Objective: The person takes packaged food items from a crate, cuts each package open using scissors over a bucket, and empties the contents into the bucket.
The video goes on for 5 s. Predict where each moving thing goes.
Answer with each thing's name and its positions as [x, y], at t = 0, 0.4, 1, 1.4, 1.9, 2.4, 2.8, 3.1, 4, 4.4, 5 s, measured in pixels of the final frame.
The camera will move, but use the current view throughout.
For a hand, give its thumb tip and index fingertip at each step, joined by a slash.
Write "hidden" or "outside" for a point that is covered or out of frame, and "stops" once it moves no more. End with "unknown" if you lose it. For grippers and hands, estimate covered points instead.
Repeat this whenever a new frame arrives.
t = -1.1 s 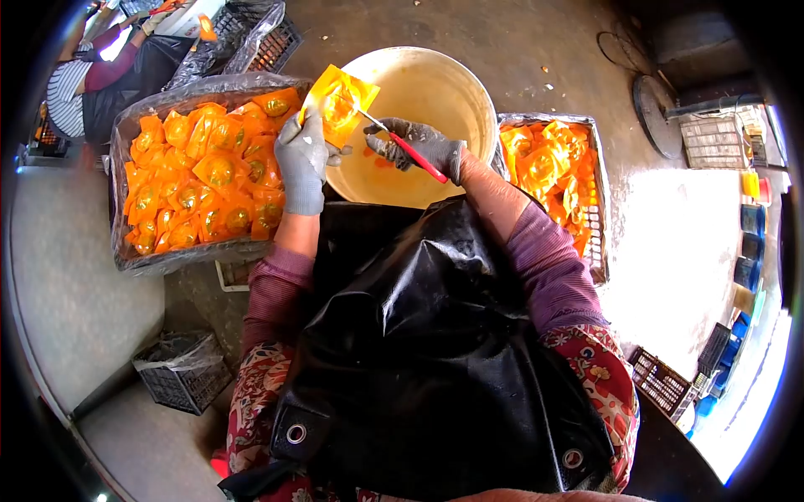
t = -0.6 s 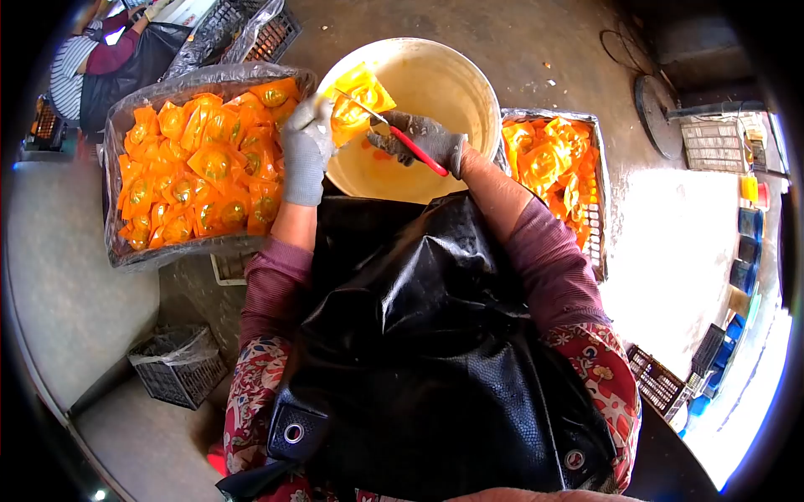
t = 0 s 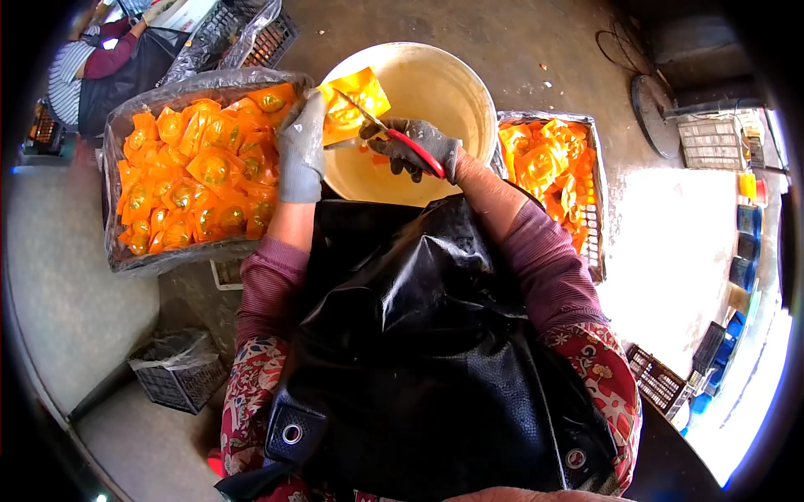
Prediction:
red-handled scissors: [391, 132] [385, 134] [389, 141] [401, 158] [391, 140] [387, 124] [394, 117] [391, 118] [385, 139] stops
orange food packet: [353, 104] [350, 99] [311, 98] [415, 78] hidden hidden hidden hidden hidden hidden hidden
orange food packet: [214, 168] [214, 168] [214, 168] [214, 168] [224, 172] [261, 131] [368, 134] [368, 137] [331, 109] [349, 110] [356, 112]
left hand: [322, 98]/[328, 99] [335, 99]/[343, 102] [320, 102]/[317, 101] [397, 105]/[393, 82] [203, 160]/[183, 165] [226, 127]/[234, 132] [361, 119]/[363, 117] [361, 120]/[366, 119] [290, 98]/[301, 100] [313, 104]/[320, 106] [324, 98]/[328, 100]
right hand: [376, 148]/[369, 144] [369, 147]/[368, 155] [375, 151]/[371, 145] [394, 147]/[396, 149] [394, 144]/[392, 132] [365, 144]/[364, 129] [370, 132]/[373, 117] [371, 135]/[374, 117] [371, 153]/[369, 150] [373, 149]/[372, 144] [367, 150]/[370, 138]

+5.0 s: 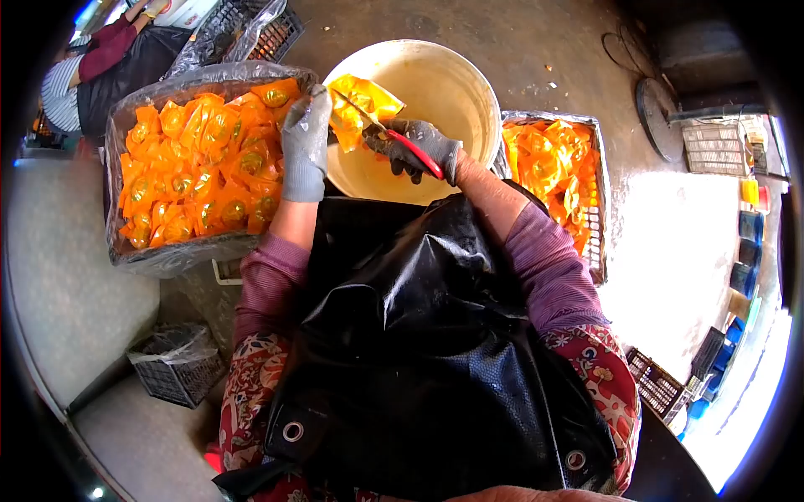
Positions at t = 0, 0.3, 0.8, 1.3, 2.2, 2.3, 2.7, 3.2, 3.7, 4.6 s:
red-handled scissors: [389, 133] [387, 135] [388, 135] [395, 150] [386, 159] [386, 159] [385, 158] [391, 146] [404, 110] [383, 137]
orange food packet: [361, 108] [357, 106] [353, 105] [324, 75] hidden hidden hidden hidden hidden hidden
orange food packet: hidden hidden hidden hidden hidden hidden [203, 111] [177, 117] [383, 131] [338, 98]
left hand: [328, 93]/[332, 96] [332, 94]/[342, 97] [344, 98]/[345, 97] [339, 92]/[338, 83] [285, 103]/[276, 100] [289, 103]/[282, 99] [209, 115]/[197, 121] [153, 119]/[159, 130] [371, 105]/[372, 111] [306, 91]/[312, 100]
right hand: [371, 146]/[374, 135] [372, 145]/[371, 145] [367, 144]/[367, 159] [389, 159]/[394, 157] [384, 165]/[392, 163] [384, 164]/[392, 165] [380, 172]/[388, 159] [374, 163]/[379, 142] [377, 121]/[379, 112] [364, 148]/[363, 141]

